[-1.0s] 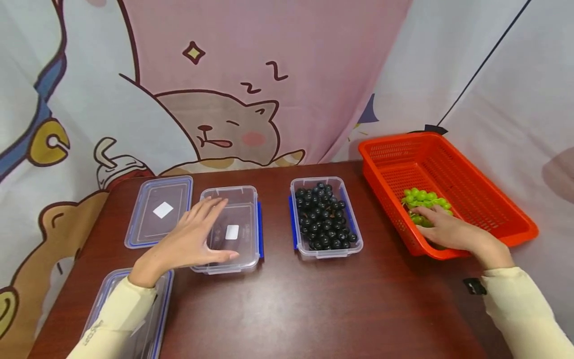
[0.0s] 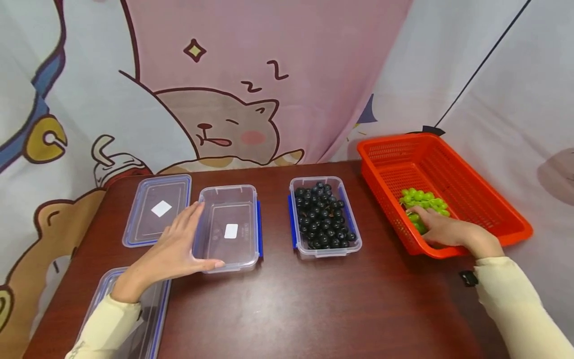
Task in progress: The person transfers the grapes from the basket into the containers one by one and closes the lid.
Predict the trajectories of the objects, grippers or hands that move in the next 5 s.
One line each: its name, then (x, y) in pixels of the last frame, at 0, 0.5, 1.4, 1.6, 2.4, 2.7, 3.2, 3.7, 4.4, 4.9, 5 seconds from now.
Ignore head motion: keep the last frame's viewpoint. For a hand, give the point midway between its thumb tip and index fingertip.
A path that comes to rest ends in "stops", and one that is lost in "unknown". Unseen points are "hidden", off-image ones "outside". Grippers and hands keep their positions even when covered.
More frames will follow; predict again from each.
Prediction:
bunch of green grapes: (419, 221) (419, 216) (420, 198) (418, 193) (370, 190) (346, 194) (315, 199) (284, 207) (249, 224) (231, 229) (227, 232)
right hand: (417, 226) (415, 222) (425, 195) (423, 190) (377, 187) (353, 191) (321, 196) (290, 206) (255, 224) (238, 230) (234, 232)

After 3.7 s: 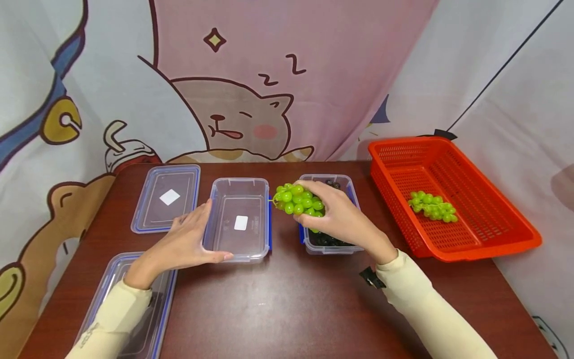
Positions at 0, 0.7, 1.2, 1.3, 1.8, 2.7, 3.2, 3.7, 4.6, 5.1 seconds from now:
bunch of green grapes: (299, 201) (261, 217) (243, 221) (239, 223) (231, 230) (233, 240) (238, 240) stops
right hand: (301, 202) (266, 218) (248, 223) (244, 225) (235, 231) (243, 238) (247, 230) (268, 211) (293, 205) (315, 194)

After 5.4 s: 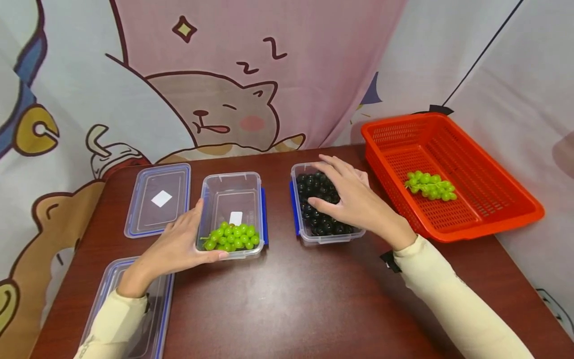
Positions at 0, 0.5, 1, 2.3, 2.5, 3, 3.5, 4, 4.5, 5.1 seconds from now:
right hand: (317, 182) (334, 180) (346, 175) (395, 162) (398, 162) (407, 162) (414, 164) (419, 166) (420, 170) (421, 177)

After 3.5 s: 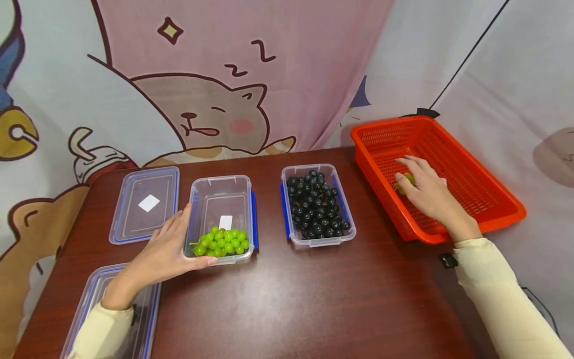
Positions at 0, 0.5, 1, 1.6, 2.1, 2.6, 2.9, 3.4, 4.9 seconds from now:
bunch of green grapes: (413, 183) (413, 183) (413, 183) (406, 183) (409, 184) (410, 183) (411, 185) (406, 178) (372, 162)
right hand: (402, 167) (406, 169) (408, 173) (409, 179) (409, 182) (413, 184) (417, 188) (418, 180) (409, 158)

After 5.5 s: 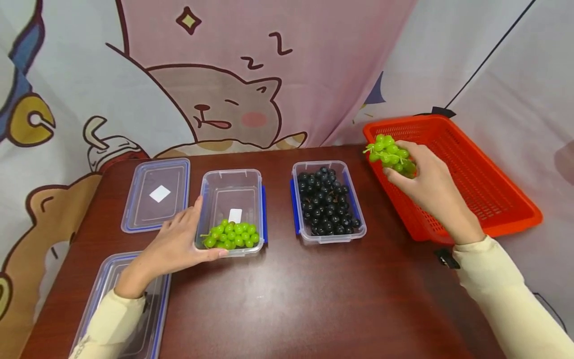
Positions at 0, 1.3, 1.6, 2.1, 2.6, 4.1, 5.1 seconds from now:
bunch of green grapes: (391, 155) (341, 156) (330, 152) (314, 154) (295, 157) (257, 176) (234, 187)
right hand: (398, 156) (348, 156) (335, 153) (320, 155) (301, 158) (264, 175) (243, 187)

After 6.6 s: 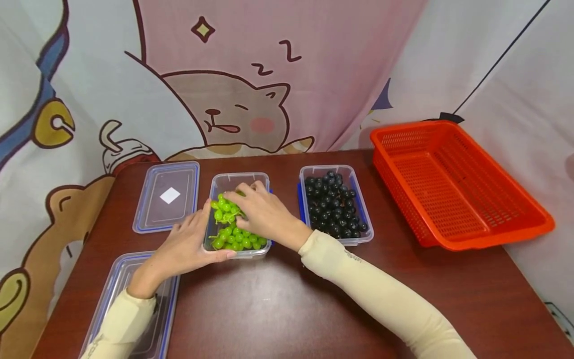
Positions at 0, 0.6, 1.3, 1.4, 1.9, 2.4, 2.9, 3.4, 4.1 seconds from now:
bunch of green grapes: (230, 209) (236, 209) (241, 206) stops
left hand: (227, 226) (227, 225) (227, 225) (227, 225) (221, 226) (208, 230) (193, 240) (172, 258) (151, 276)
right hand: (236, 208) (244, 206) (253, 201) (255, 202) (259, 208) (254, 217) (241, 225) (221, 245) (208, 263)

